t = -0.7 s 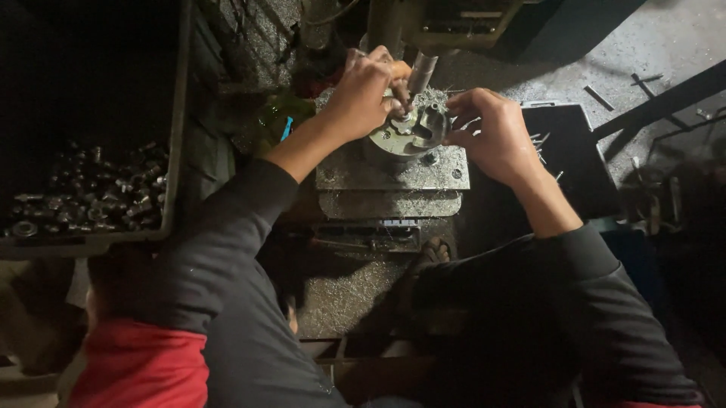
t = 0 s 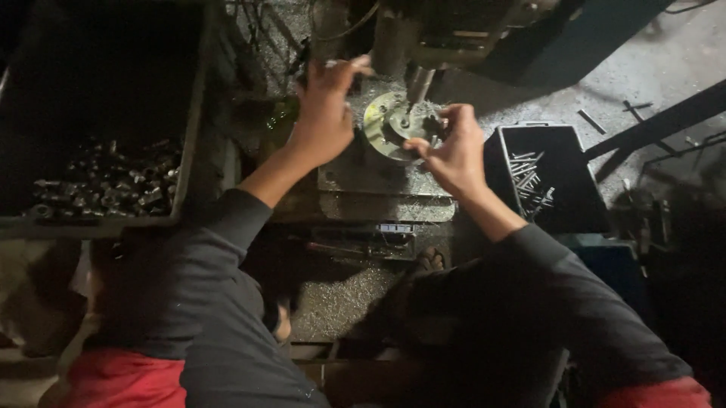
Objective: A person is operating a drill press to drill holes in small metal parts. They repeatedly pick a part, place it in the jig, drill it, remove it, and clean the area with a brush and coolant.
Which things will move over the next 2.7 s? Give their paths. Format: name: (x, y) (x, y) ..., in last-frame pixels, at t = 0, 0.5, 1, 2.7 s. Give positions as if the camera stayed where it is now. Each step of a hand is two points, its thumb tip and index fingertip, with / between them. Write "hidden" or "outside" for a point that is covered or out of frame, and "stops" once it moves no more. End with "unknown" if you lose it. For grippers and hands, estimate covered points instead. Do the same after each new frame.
blue-handled brush: (293, 131) (292, 132) (289, 124) (373, 134)
round metal jig cover plate: (416, 122) (412, 121) (403, 115) (403, 115)
left hand: (342, 110)/(369, 58) (300, 140)/(272, 122) (290, 168)/(282, 132) (360, 160)/(371, 132)
right hand: (411, 140)/(443, 113) (398, 133)/(438, 120) (440, 108)/(456, 102) (684, 91)/(656, 46)

